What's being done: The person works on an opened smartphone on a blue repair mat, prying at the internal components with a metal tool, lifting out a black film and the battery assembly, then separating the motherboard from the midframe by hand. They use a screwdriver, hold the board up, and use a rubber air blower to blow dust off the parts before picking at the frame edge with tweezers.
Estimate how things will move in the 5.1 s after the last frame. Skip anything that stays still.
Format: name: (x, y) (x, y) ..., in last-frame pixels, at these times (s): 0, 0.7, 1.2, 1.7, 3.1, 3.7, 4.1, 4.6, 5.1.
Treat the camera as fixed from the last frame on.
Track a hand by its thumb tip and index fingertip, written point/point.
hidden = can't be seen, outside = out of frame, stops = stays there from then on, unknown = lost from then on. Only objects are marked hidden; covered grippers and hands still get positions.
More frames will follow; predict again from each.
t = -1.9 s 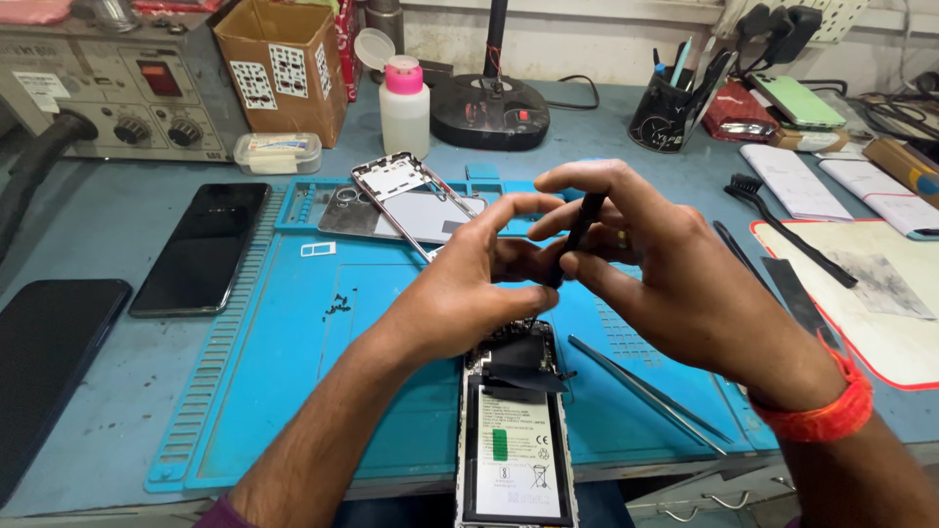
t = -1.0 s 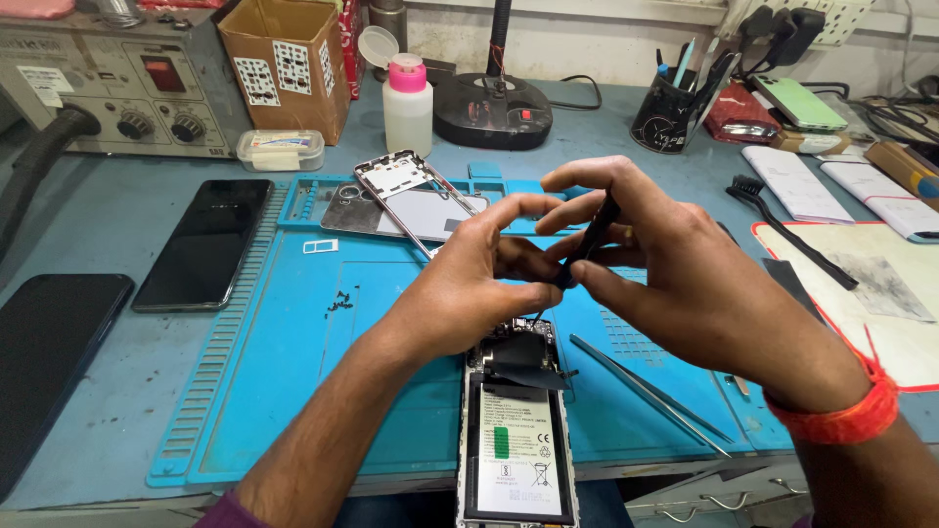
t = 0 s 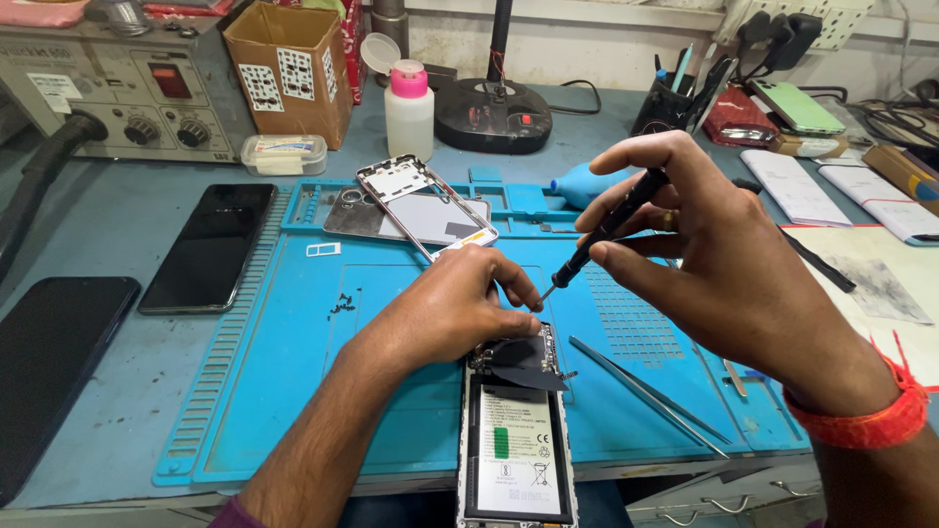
black precision screwdriver: (605, 229) (676, 280) (675, 289) (668, 295) (611, 315) stops
opened smartphone body with battery: (515, 427) (515, 427) (515, 427) (515, 427) (509, 411) (473, 387) (454, 344) (411, 346) (411, 346)
metal tweezers: (648, 393) (648, 393) (648, 393) (648, 393) (677, 308) (697, 386) (665, 363) (641, 357) (649, 383)
phone motherboard with black film: (518, 352) (518, 352) (518, 352) (518, 352) (554, 332) (567, 376) (549, 347) (496, 351) (492, 365)
left hand: (534, 330)/(536, 308) (482, 290)/(484, 280) (467, 281)/(479, 265) (500, 343)/(476, 281) (436, 483)/(393, 424) (357, 343)/(356, 272) (348, 319)/(385, 256) (286, 340)/(362, 294) (246, 372)/(354, 267)
right hand: (599, 258)/(606, 170) (680, 285)/(719, 225) (687, 294)/(725, 239) (685, 304)/(700, 286) (652, 319)/(626, 322) (628, 410)/(629, 428) (602, 374)/(591, 404) (600, 366)/(566, 366) (655, 304)/(631, 368)

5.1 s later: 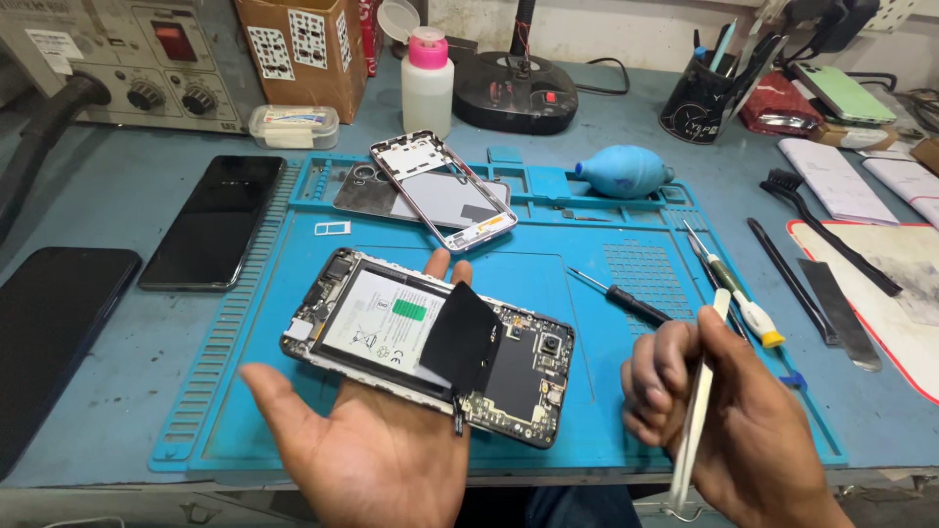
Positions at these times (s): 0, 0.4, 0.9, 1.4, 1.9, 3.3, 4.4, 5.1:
opened smartphone body with battery: (428, 346) (435, 363) (418, 365) (411, 364) (404, 363) (385, 360) (387, 365) (383, 373)
metal tweezers: (700, 399) (699, 423) (674, 372) (681, 358) (699, 374) (667, 495) (621, 505) (630, 509)
phone motherboard with black film: (522, 373) (527, 416) (511, 416) (502, 411) (497, 407) (481, 405) (485, 397) (481, 395)
left hand: (237, 370)/(365, 252) (259, 350)/(380, 248) (247, 353)/(356, 254) (235, 363)/(349, 259) (230, 367)/(337, 258) (210, 383)/(334, 266) (216, 392)/(316, 271) (216, 390)/(310, 279)
right hand: (715, 310)/(683, 382) (751, 307)/(697, 377) (732, 317)/(675, 347) (689, 347)/(680, 327) (679, 375)/(682, 357) (595, 467)/(614, 457) (629, 527)/(619, 484) (621, 491)/(589, 472)

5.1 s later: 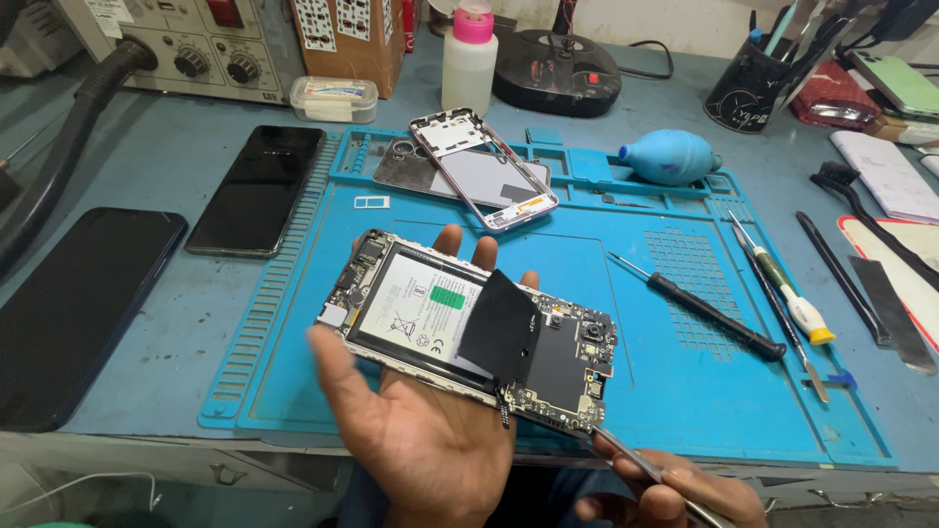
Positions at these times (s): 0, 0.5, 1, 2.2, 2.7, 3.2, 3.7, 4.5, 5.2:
opened smartphone body with battery: (462, 334) (471, 337) (471, 333) (483, 339) (478, 337) (488, 340) (494, 348) stops
metal tweezers: (678, 494) (688, 491) (707, 483) hidden (715, 415) (895, 353) (916, 332) stops
phone motherboard with black film: (562, 362) (575, 362) (570, 365) (581, 403) (604, 408) (711, 355) (756, 338) (770, 342) (770, 347)
left hand: (305, 339)/(391, 236) (462, 318)/(410, 237) (478, 335)/(424, 235) (422, 331)/(428, 221) (378, 331)/(410, 220) (371, 314)/(433, 229) (318, 334)/(404, 225) (324, 331)/(402, 234) (324, 336)/(396, 235)
right hand: (670, 476)/(634, 455) (692, 466)/(643, 453) (711, 458)/(670, 445) (574, 392)/(597, 320) (650, 433)/(652, 408) (795, 338)/(811, 313) (835, 314)/(858, 302) (863, 304)/(854, 317) (859, 307)/(851, 322)

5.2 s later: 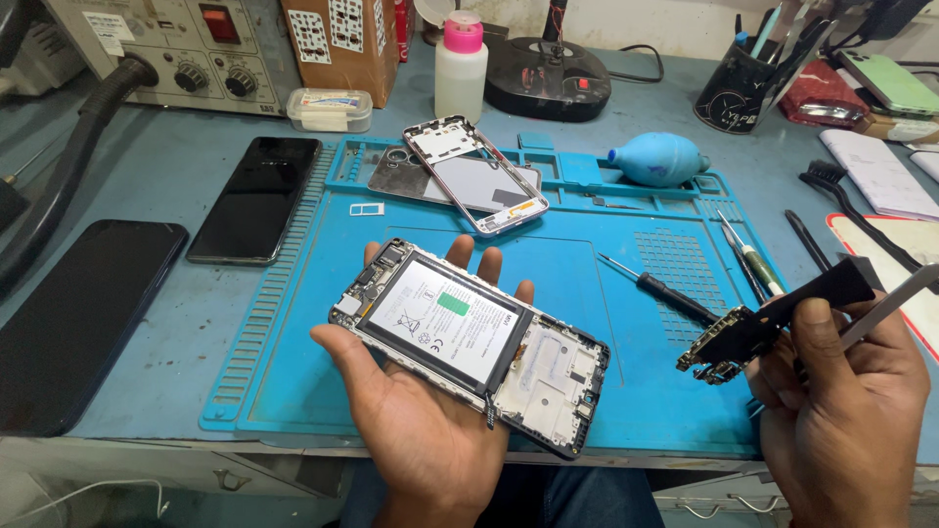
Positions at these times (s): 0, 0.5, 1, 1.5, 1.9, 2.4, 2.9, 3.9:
metal tweezers: (866, 324) (866, 328) (870, 331) (869, 335) (873, 337) (872, 340) (871, 343) (879, 330)
left hand: (310, 336)/(378, 241) (306, 336)/(376, 242) (301, 337)/(376, 241) (305, 335)/(374, 240) (301, 337)/(371, 242) (301, 339)/(371, 242) (302, 338)/(367, 241) (319, 357)/(337, 235)

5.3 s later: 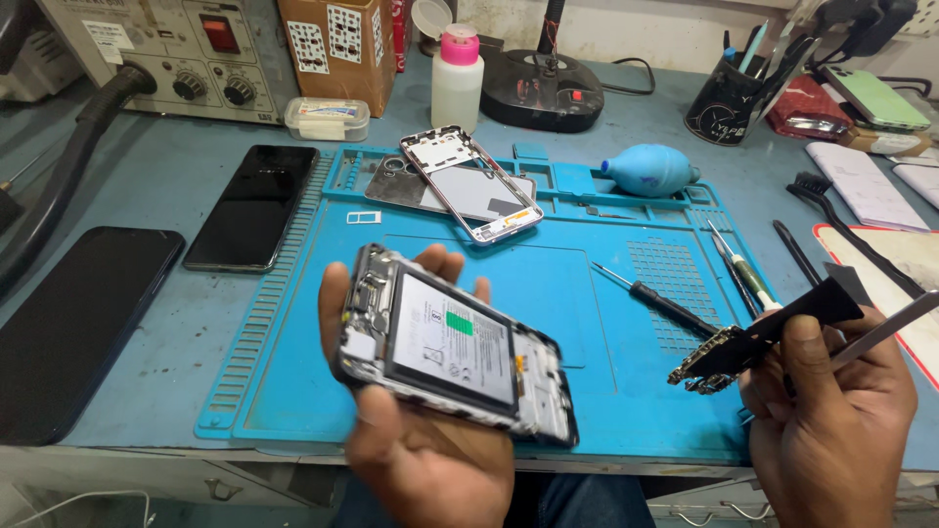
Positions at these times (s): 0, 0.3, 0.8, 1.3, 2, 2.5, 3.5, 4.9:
opened smartphone body with battery: (455, 348) (484, 346) (553, 382) (558, 375) (551, 383) stops
metal tweezers: (857, 348) (861, 346) (876, 350) (896, 391) (932, 462) (931, 486) (879, 516) (663, 517)
phone motherboard with black film: (725, 353) (727, 353) (736, 354) (836, 425) (761, 514) (746, 502) (684, 499) (580, 421)
left hand: (370, 377)/(337, 266) (580, 411)/(441, 356) (617, 455)/(577, 469) (650, 506)/(621, 466) (725, 510)/(682, 460) outside/(655, 508) (619, 517)/(582, 466) (477, 394)/(550, 330)
right hand: (804, 321)/(808, 326) (807, 317)/(810, 318) (821, 319)/(821, 321) (920, 392)/(917, 364) (889, 505)/(884, 466) (881, 487)/(864, 480) outside outside/(699, 516)

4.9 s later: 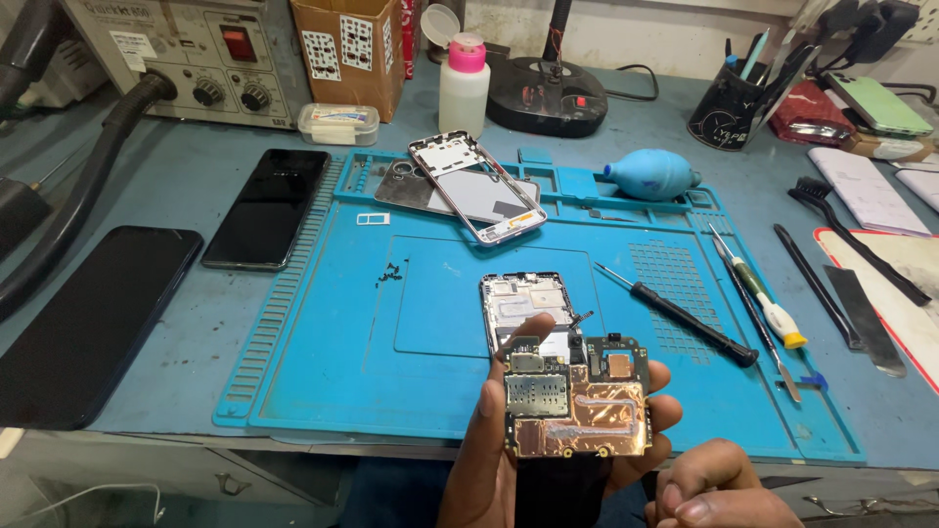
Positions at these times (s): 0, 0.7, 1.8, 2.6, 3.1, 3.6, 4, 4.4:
phone motherboard with black film: (575, 399) (587, 404) (580, 391) (445, 354) (422, 346) (443, 348) (437, 346) (470, 341)
left hand: (481, 373)/(548, 318) (501, 387)/(547, 335) (492, 378)/(541, 323) (347, 355)/(410, 294) (249, 334)/(331, 244) (20, 340)/outside (339, 337)/(394, 273) (378, 341)/(431, 283)
right hand: outside/(690, 497) (683, 524)/(682, 495) (681, 522)/(678, 496) (660, 518)/(676, 496) (672, 513)/(684, 492) (465, 378)/(436, 322) (634, 443)/(622, 385) (703, 503)/(718, 475)

